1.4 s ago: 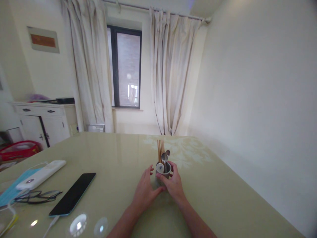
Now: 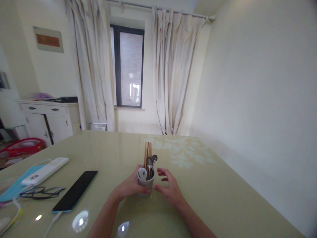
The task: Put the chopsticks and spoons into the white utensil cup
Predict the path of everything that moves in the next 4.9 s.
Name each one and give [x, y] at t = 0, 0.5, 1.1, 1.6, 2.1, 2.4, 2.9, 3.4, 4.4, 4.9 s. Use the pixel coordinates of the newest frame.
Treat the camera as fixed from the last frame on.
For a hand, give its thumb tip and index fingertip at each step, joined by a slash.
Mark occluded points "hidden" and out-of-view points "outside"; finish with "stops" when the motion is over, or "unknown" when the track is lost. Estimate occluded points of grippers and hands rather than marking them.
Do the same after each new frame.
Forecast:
white utensil cup: [146, 184] [151, 188] [149, 193] stops
bundle of wooden chopsticks: [148, 157] [153, 160] [151, 163] [151, 163] [151, 163] [151, 163] [151, 163] [151, 162] [149, 163] [148, 164]
metal spoons: [151, 166] [156, 169] stops
white ceramic spoon: [143, 175] [148, 179] [147, 183] stops
left hand: [149, 192]/[149, 171] [145, 202]/[152, 172] [150, 166]/[149, 170] [150, 167]/[149, 168] [151, 167]/[151, 169] [151, 167]/[151, 170] [151, 167]/[151, 170] [152, 167]/[151, 169] [155, 153]/[157, 154] [155, 153]/[155, 157]
right hand: [153, 185]/[157, 169] [151, 192]/[153, 174] [149, 198]/[152, 178] stops

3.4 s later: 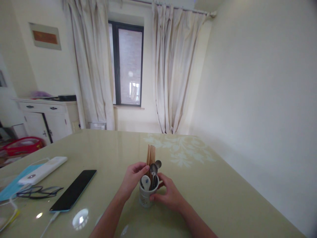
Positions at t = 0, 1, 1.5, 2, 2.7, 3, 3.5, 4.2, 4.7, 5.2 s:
bundle of wooden chopsticks: [151, 161] [148, 163] [148, 163] [147, 163] [147, 162] [146, 159] [122, 145] [124, 176] [122, 170] [125, 183]
left hand: [151, 166]/[150, 168] [154, 152]/[156, 153] [154, 152]/[154, 156] [154, 152]/[152, 156] [155, 158]/[154, 162] [150, 147]/[151, 148] [123, 130]/[125, 129] [137, 161]/[131, 161] [147, 165]/[139, 155] [133, 169]/[134, 159]

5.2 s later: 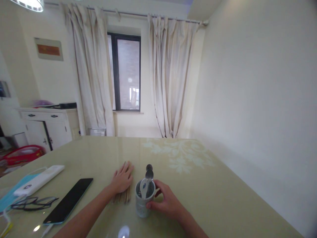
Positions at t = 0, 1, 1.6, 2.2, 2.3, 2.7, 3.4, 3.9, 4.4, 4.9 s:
white utensil cup: [145, 200] [146, 201] [145, 200] [145, 199] [145, 199] [145, 200] [145, 200] [145, 198] [146, 196] [149, 187]
bundle of wooden chopsticks: [124, 191] [116, 184] stops
metal spoons: [149, 175] [150, 176] [127, 160] [112, 181] [113, 182] [112, 182] [108, 183] stops
white ceramic spoon: [144, 188] [144, 188] [144, 188] [144, 188] [144, 188] [144, 188] [146, 182] [107, 172] [109, 180] [107, 178]
left hand: [132, 175]/[133, 165] [152, 174]/[154, 172] [127, 146]/[127, 148] [121, 164]/[116, 169] [119, 165]/[116, 169] [118, 166]/[117, 168] [143, 167]/[143, 169] [114, 162]/[112, 164] [113, 168]/[112, 170] [137, 159]/[140, 152]
right hand: [146, 207]/[148, 183] [147, 207]/[148, 184] [146, 208]/[147, 184] [147, 207]/[148, 184] [147, 207]/[148, 183] [147, 207]/[148, 183] [146, 207]/[148, 184] [147, 206]/[147, 184] [147, 204]/[149, 183] [152, 192]/[153, 176]

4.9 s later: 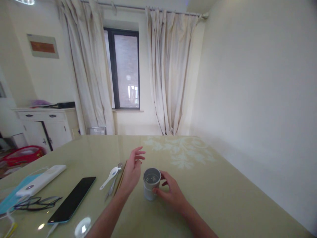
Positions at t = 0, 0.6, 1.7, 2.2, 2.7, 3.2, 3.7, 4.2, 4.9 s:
white utensil cup: [152, 184] [138, 169] [133, 170] [133, 170] [133, 170] [134, 167] [164, 193] [159, 197] [157, 203]
left hand: [139, 157]/[141, 150] [143, 167]/[137, 157] [170, 203]/[168, 198] [167, 199]/[169, 198] [165, 196]/[170, 192] [139, 166]/[126, 157] [165, 204]/[164, 179] [127, 174]/[127, 176] [139, 168]/[139, 172]
right hand: [154, 190]/[155, 174] [157, 183]/[157, 183] [151, 214]/[140, 211] unknown

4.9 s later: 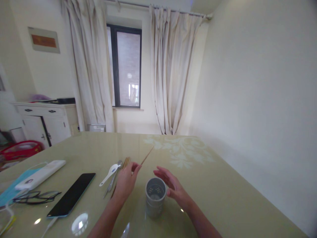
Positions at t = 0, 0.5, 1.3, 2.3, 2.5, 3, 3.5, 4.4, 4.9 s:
wooden chopstick: [142, 163] [154, 158] [162, 178] stops
wooden chopstick: hidden hidden hidden hidden hidden [162, 169] [173, 168] [160, 178] [161, 179]
wooden chopstick: hidden hidden hidden [133, 167] [133, 167] [133, 167] [133, 167] [146, 168] [155, 175]
left hand: [139, 166]/[139, 170] [146, 169]/[148, 164] [131, 171]/[131, 172] [127, 174]/[126, 176] [129, 176]/[129, 178] [151, 173]/[151, 177] [127, 174]/[126, 176] [143, 164]/[145, 164] [158, 176]/[155, 178]
right hand: [166, 196]/[158, 168] [158, 154]/[156, 156] [161, 169]/[160, 178] [165, 165]/[157, 178] [164, 166]/[157, 178] [164, 165]/[161, 169] [176, 160]/[171, 158] [159, 175]/[159, 179] [159, 177]/[162, 182]

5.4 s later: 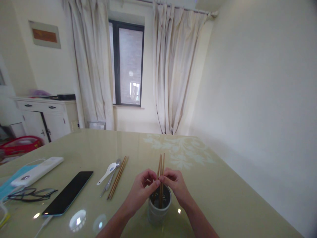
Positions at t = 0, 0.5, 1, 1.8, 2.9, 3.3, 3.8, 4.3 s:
wooden chopstick: hidden hidden hidden hidden hidden [146, 173] [186, 161] [169, 174]
left hand: [160, 180]/[157, 182] [160, 178]/[157, 180] [160, 178]/[158, 180] [161, 178]/[157, 180] [122, 172]/[122, 174] [141, 175]/[142, 177] [134, 167]/[135, 169] [119, 172]/[119, 174]
right hand: [158, 176]/[161, 183] [159, 176]/[162, 182] [159, 175]/[162, 183] [158, 176]/[160, 184] [169, 165]/[162, 180] [160, 171]/[157, 179] [189, 157]/[185, 159] [169, 164]/[166, 167]

